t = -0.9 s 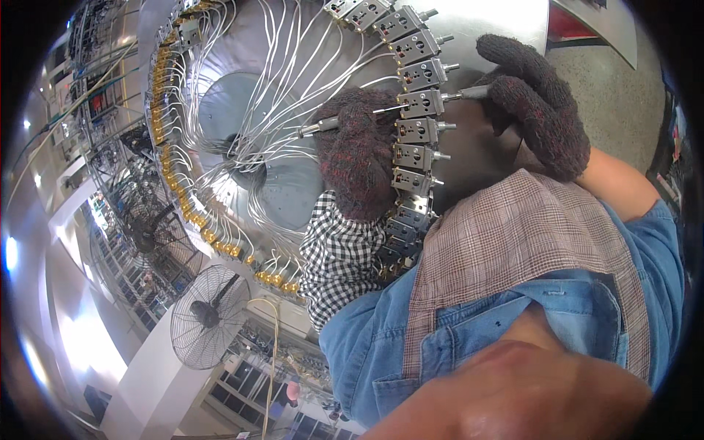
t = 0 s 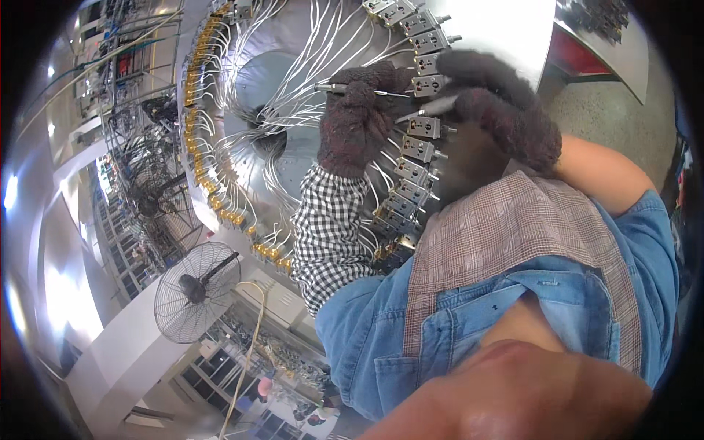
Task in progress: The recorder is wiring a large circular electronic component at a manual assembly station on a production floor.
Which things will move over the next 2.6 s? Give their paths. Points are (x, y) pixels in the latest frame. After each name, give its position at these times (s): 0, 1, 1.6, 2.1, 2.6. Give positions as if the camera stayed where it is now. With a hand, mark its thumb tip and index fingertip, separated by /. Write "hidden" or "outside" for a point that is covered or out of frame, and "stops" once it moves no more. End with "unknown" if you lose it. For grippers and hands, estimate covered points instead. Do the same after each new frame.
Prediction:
ring-shaped bundle of wired metal components: (308, 119) (302, 143) (299, 165) (301, 164) (291, 155)
slim silver screwdriver: (352, 89) (274, 176) (294, 177) (316, 179) (353, 132)
pointed tool with gray handle: (435, 108) (408, 93) hidden hidden hidden
left hand: (358, 82)/(379, 69) (290, 176)/(291, 173) (283, 167)/(281, 168) (329, 165)/(320, 151) (382, 117)/(377, 98)
right hand: (467, 101)/(443, 68) (432, 87)/(412, 72) (367, 58)/(345, 40) (306, 8)/(297, 10) (309, 2)/(302, 3)

